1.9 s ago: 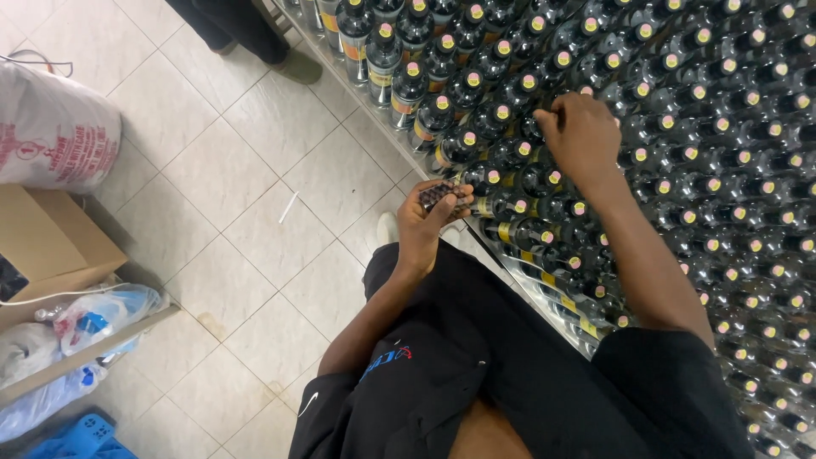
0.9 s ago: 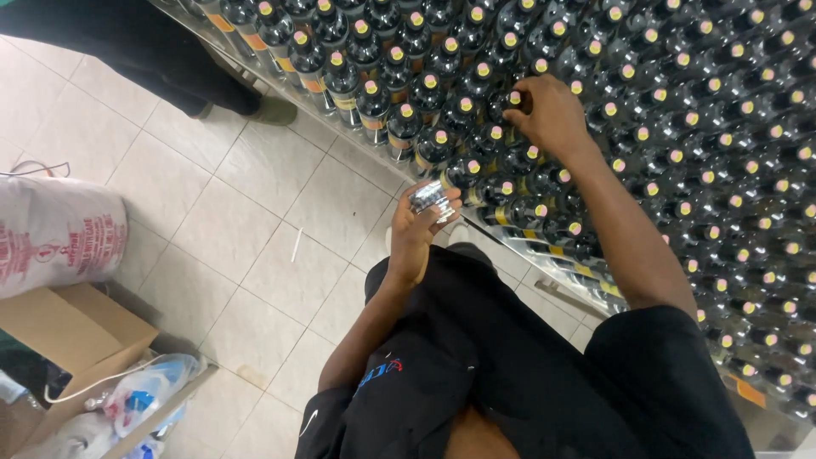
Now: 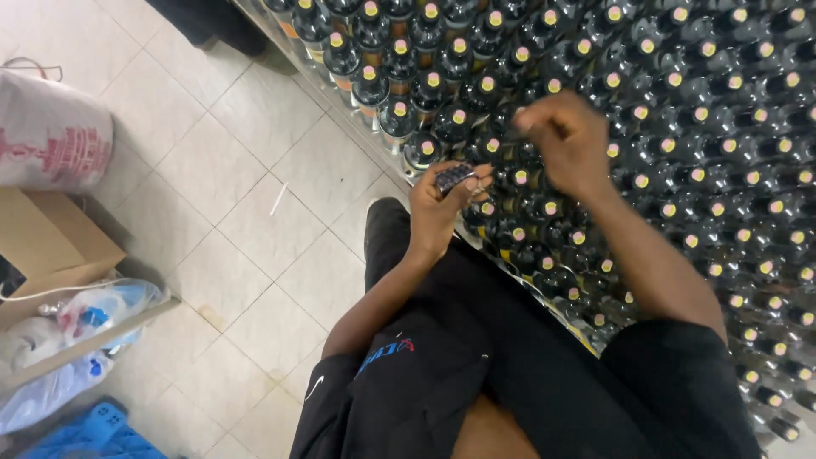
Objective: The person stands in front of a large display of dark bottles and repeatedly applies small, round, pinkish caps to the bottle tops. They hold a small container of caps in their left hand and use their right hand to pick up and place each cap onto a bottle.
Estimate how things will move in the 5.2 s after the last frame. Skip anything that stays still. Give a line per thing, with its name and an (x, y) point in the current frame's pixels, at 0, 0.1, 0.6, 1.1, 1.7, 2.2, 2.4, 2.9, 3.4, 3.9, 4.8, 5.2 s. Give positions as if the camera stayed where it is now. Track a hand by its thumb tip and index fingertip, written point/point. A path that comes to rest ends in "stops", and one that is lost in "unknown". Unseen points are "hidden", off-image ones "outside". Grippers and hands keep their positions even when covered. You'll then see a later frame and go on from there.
stack of patterned clear plastic cap seals: (456, 180) (451, 180) (401, 156) (399, 140) (416, 141) (422, 147) (427, 146) (442, 137) (449, 133) (417, 125) (420, 127) (430, 120)
clear plastic cap seal: (518, 129) (560, 81) (533, 47) (524, 57) (526, 55) (526, 61) (526, 62) (518, 51) (518, 51) (518, 51) (518, 51) hidden
clear plastic cap seal: hidden hidden hidden hidden hidden hidden hidden hidden (476, 118) (573, 14) (554, 23) outside
left hand: (474, 180)/(470, 163) (468, 178)/(462, 169) (415, 155)/(410, 148) (412, 139)/(409, 133) (433, 139)/(434, 129) (438, 149)/(437, 138) (443, 151)/(442, 133) (455, 139)/(455, 122) (457, 131)/(460, 118) (428, 120)/(433, 116) (430, 123)/(435, 119) (446, 120)/(448, 108)
right hand: (519, 116)/(522, 119) (566, 56)/(568, 75) (539, 20)/(566, 65) (519, 40)/(550, 78) (525, 62)/(531, 60) (511, 72)/(530, 53) (514, 78)/(535, 54) (455, 130)/(460, 110) (487, 105)/(484, 102) outside/(605, 37) (533, 32)/(557, 16) (480, 73)/(485, 58)

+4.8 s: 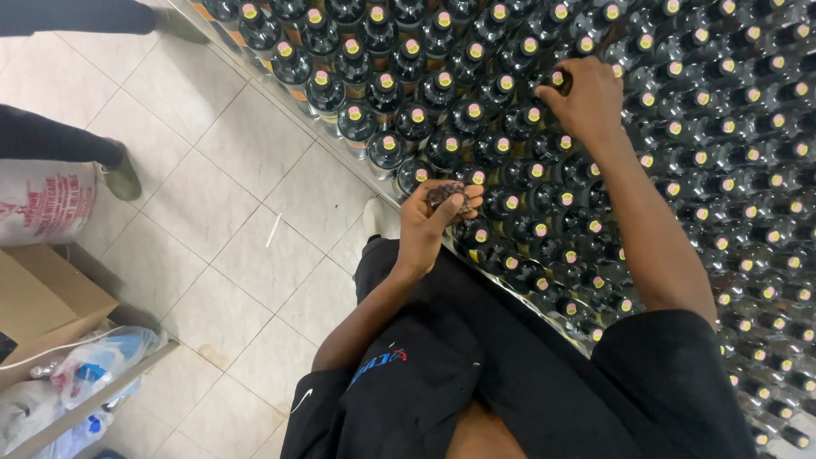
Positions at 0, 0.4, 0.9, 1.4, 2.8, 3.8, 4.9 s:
stack of patterned clear plastic cap seals: (447, 198) (456, 189) (446, 193) (388, 206) (437, 197) (428, 205) (413, 205)
clear plastic cap seal: hidden hidden (556, 125) (603, 42) (586, 43) (615, 71) hidden
clear plastic cap seal: hidden hidden hidden hidden hidden (646, 59) (616, 71)
left hand: (458, 196)/(461, 188) (473, 191)/(471, 176) (459, 188)/(462, 179) (386, 206)/(387, 186) (447, 200)/(447, 186) (448, 201)/(444, 193) (429, 202)/(426, 196)
right hand: (537, 85)/(558, 69) (502, 145)/(506, 129) (572, 111)/(563, 125) (619, 16)/(626, 56) (565, 53)/(602, 15) (662, 37)/(676, 89) (593, 67)/(619, 89)

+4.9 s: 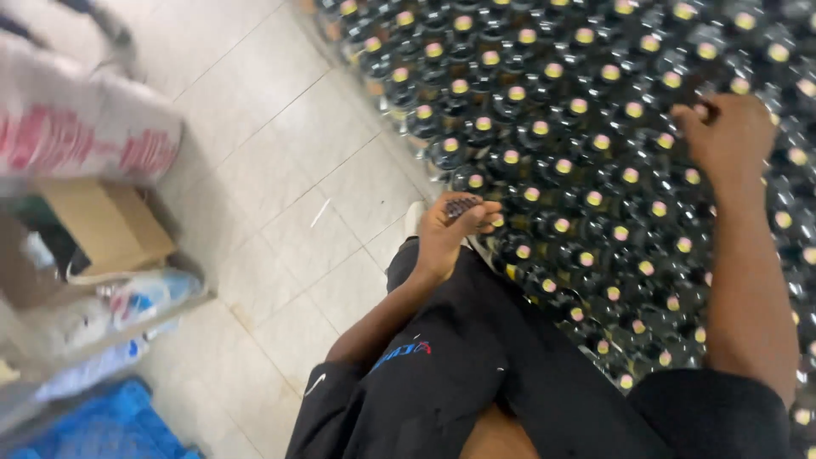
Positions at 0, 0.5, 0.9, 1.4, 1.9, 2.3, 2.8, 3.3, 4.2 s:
stack of patterned clear plastic cap seals: (464, 209) (456, 209) (472, 197) (545, 219) (516, 215) (452, 205) (449, 205) (452, 204) (474, 208)
clear plastic cap seal: hidden hidden hidden hidden (815, 128) (778, 120) (779, 119) (762, 119) (753, 124)
left hand: (480, 209)/(478, 203) (457, 211)/(460, 186) (477, 203)/(478, 180) (570, 226)/(566, 212) (538, 219)/(536, 210) (466, 202)/(463, 197) (467, 201)/(462, 197) (469, 201)/(465, 197) (475, 213)/(481, 192)

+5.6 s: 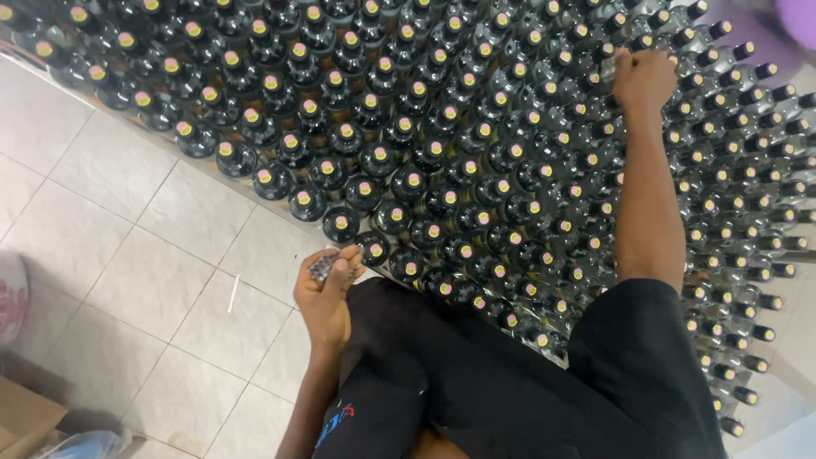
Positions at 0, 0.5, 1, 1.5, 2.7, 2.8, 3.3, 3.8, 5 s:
stack of patterned clear plastic cap seals: (329, 266) (327, 254) (338, 260) (342, 261) (415, 238) (412, 238) (334, 260) (313, 264) (400, 233)
clear plastic cap seal: (609, 68) (587, 82) (599, 80) (601, 80) hidden hidden hidden hidden hidden
clear plastic cap seal: hidden hidden hidden hidden (434, 231) (444, 224) (570, 70) (533, 65) hidden
left hand: (340, 260)/(335, 253) (343, 246)/(337, 240) (351, 252)/(348, 244) (355, 255)/(351, 246) (423, 240)/(421, 223) (423, 237)/(423, 222) (338, 256)/(339, 247) (313, 258)/(313, 253) (413, 234)/(406, 221)
right hand: (621, 46)/(629, 82) (580, 70)/(598, 95) (583, 77)/(602, 72) (579, 86)/(607, 72) (434, 225)/(432, 217) (450, 213)/(449, 206) (592, 45)/(587, 75) (541, 42)/(563, 75) (427, 228)/(420, 210)

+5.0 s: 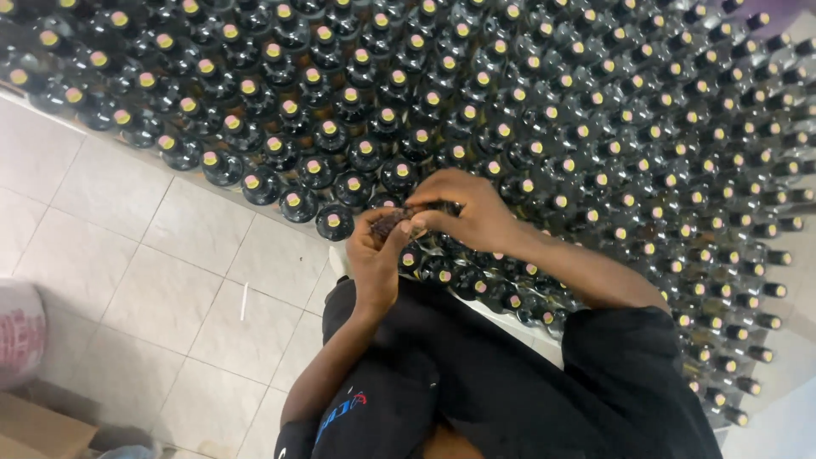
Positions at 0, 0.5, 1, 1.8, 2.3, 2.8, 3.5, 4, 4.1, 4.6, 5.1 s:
stack of patterned clear plastic cap seals: (389, 226) (374, 235) (324, 248) (356, 230) (411, 217) (404, 228) (349, 248) stops
clear plastic cap seal: hidden (517, 109) (611, 10) (589, 20) hidden hidden hidden hidden hidden hidden hidden
clear plastic cap seal: hidden hidden hidden hidden hidden (581, 16) (550, 30) (566, 26) (563, 30) (560, 25) (551, 30)
left hand: (402, 225)/(394, 213) (394, 231)/(388, 227) (337, 239)/(332, 237) (361, 231)/(357, 212) (423, 214)/(415, 202) (422, 226)/(420, 218) (358, 240)/(357, 233) stops
right hand: (413, 217)/(405, 200) (526, 99)/(516, 105) outside/(632, 24) (567, 30)/(593, 41) (437, 214)/(429, 192) outside/(610, 31) (557, 11)/(584, 37) (563, 14)/(572, 32) (564, 10)/(572, 34) (562, 8)/(577, 30) (557, 21)/(567, 35)

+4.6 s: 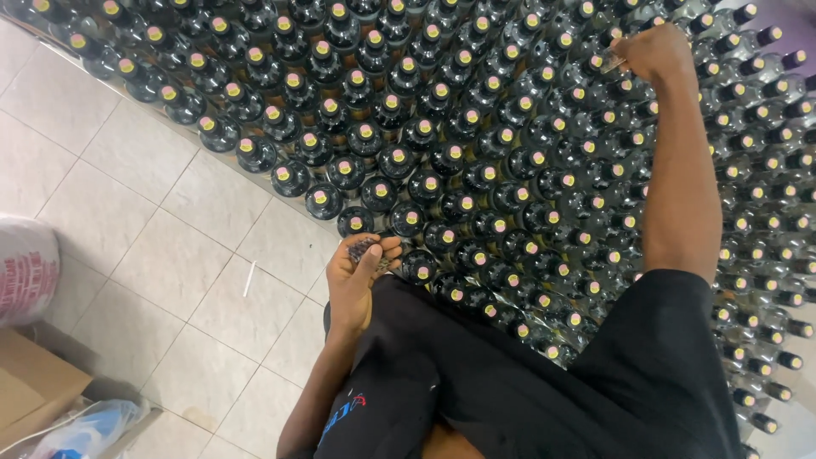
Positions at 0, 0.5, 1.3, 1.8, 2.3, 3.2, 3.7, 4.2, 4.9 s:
stack of patterned clear plastic cap seals: (366, 252) (366, 252) (378, 257) (406, 258) (388, 268) (346, 269) (351, 263) (359, 262) (410, 237)
clear plastic cap seal: hidden hidden hidden hidden (531, 112) (572, 33) (571, 39) (573, 38) hidden
left hand: (375, 245)/(378, 240) (376, 245)/(379, 239) (384, 260)/(384, 243) (424, 257)/(416, 244) (404, 264)/(400, 260) (361, 259)/(358, 258) (366, 255)/(365, 253) (375, 255)/(372, 254) (415, 230)/(421, 219)
right hand: (618, 43)/(629, 66) (611, 54)/(618, 70) (580, 63)/(612, 86) (430, 269)/(429, 239) (554, 103)/(550, 112) (569, 29)/(595, 58) (554, 50)/(578, 38) (553, 53)/(578, 32) (426, 227)/(417, 217)

